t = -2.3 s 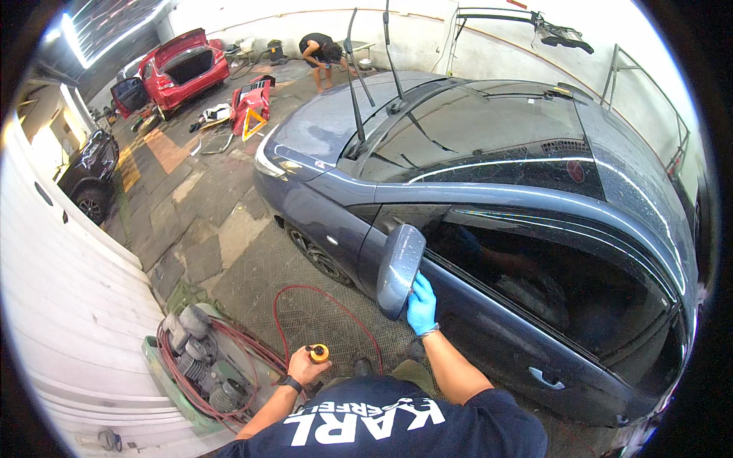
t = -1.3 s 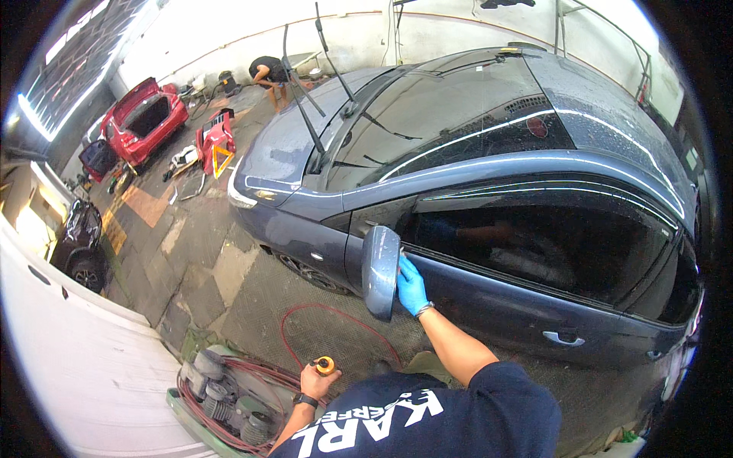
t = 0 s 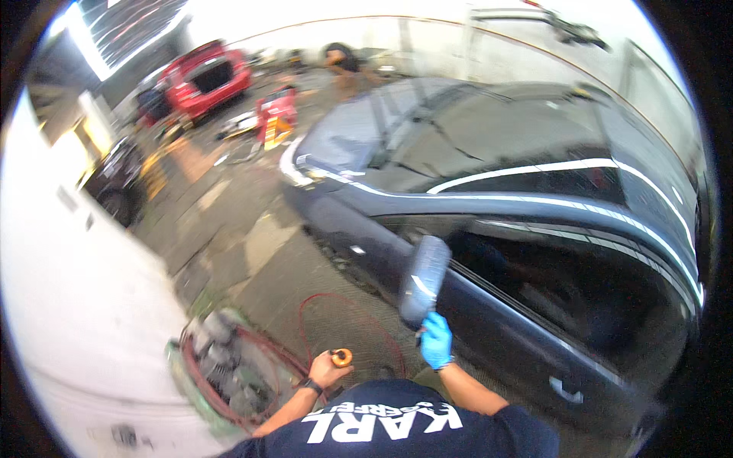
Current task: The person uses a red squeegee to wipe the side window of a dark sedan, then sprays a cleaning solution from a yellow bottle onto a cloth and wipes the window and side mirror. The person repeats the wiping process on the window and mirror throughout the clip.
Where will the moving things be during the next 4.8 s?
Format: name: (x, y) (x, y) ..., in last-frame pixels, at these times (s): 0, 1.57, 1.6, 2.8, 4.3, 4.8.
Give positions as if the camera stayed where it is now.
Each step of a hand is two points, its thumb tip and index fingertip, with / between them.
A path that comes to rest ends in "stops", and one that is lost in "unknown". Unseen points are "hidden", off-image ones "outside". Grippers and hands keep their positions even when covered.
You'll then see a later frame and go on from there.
pink and white cloth: hidden (431, 310) (423, 317) (438, 277) (446, 264) (443, 262)
right hand: (428, 327)/(424, 318) (418, 331)/(416, 323) (415, 336)/(414, 328) (432, 283)/(433, 274) (431, 271)/(433, 259) (429, 271)/(432, 259)

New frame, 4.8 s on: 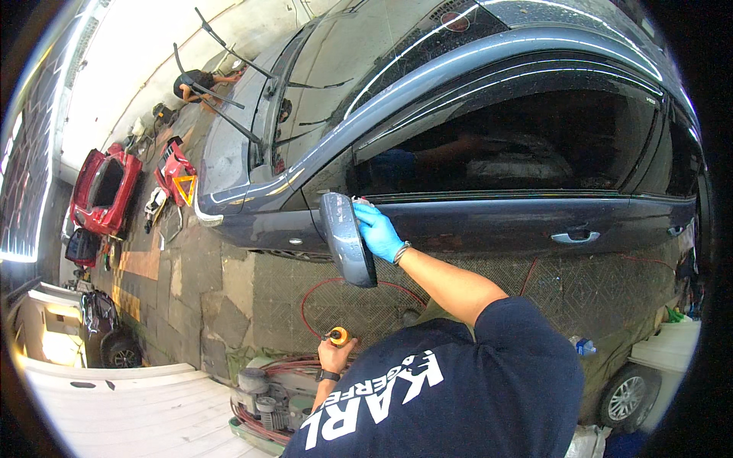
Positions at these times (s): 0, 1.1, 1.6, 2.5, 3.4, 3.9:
yellow bottle with black cap: (338, 337) (340, 335) (341, 341) (421, 318) (474, 316) (460, 288)
pink and white cloth: (361, 204) (362, 216) (361, 219) (471, 261) (493, 275) (528, 242)
left hand: (356, 341)/(343, 341) (356, 341)/(346, 340) (356, 344)/(345, 345) (433, 327)/(419, 314) (489, 314)/(468, 309) (473, 292)/(456, 284)
right hand: (354, 221)/(348, 210) (359, 228)/(354, 217) (359, 228)/(355, 221) (486, 234)/(463, 240) (502, 257)/(482, 256) (544, 224)/(519, 221)

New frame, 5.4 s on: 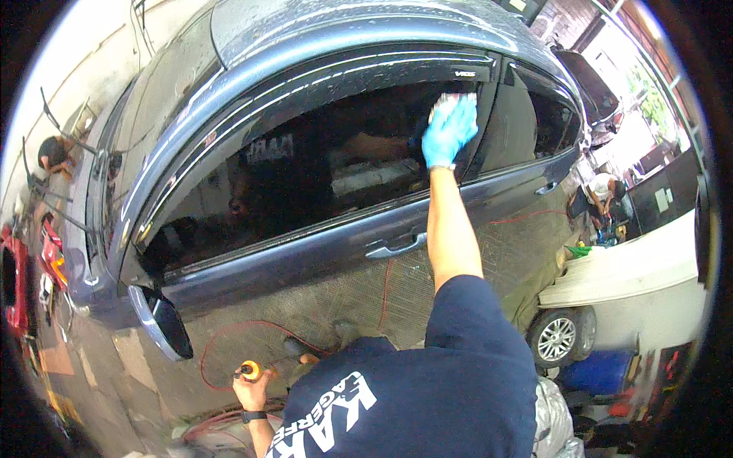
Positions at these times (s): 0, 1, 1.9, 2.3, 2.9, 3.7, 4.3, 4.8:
yellow bottle with black cap: (250, 372) (231, 377) (259, 339) (256, 340) (232, 361) (241, 349) (258, 336) (241, 351)
pink and white cloth: (454, 108) (450, 116) (484, 94) (481, 97) (215, 201) (300, 141) (463, 109) (462, 96)
left hand: (268, 374)/(255, 372) (245, 380)/(231, 374) (273, 346)/(258, 335) (268, 345)/(255, 337) (245, 366)/(234, 358) (255, 352)/(242, 348) (272, 343)/(258, 336) (253, 357)/(241, 352)
right hand: (443, 108)/(468, 96) (438, 107)/(456, 105) (466, 97)/(471, 101) (472, 88)/(485, 80) (189, 221)/(197, 197) (278, 144)/(295, 123) (457, 108)/(475, 95) (448, 96)/(467, 87)

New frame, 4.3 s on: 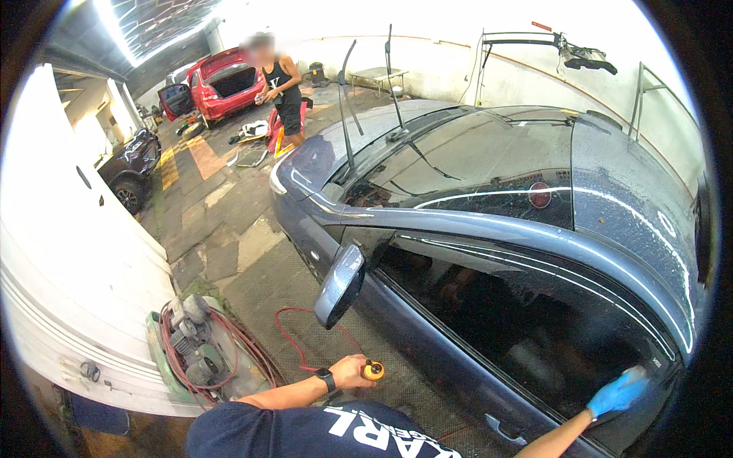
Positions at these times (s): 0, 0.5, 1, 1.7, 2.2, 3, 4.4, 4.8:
yellow bottle with black cap: (372, 371) (349, 361) (321, 358) (342, 366) (361, 374) (315, 368) (377, 358) (390, 362)
pink and white cloth: (633, 378) (641, 368) (474, 279) (445, 324) (555, 415) (390, 279) (603, 394) (645, 381)
left hand: (375, 385)/(372, 370) (352, 375)/(347, 361) (325, 369)/(320, 357) (345, 378)/(336, 366) (366, 387)/(362, 373) (323, 379)/(318, 365) (380, 375)/(377, 363) (390, 378)/(387, 367)
right hand: (631, 375)/(647, 374) (636, 362)/(649, 364) (450, 274)/(473, 265) (429, 332)/(435, 314) (538, 424)/(551, 410) (377, 292)/(380, 270) (601, 379)/(617, 390) (642, 347)/(648, 359)

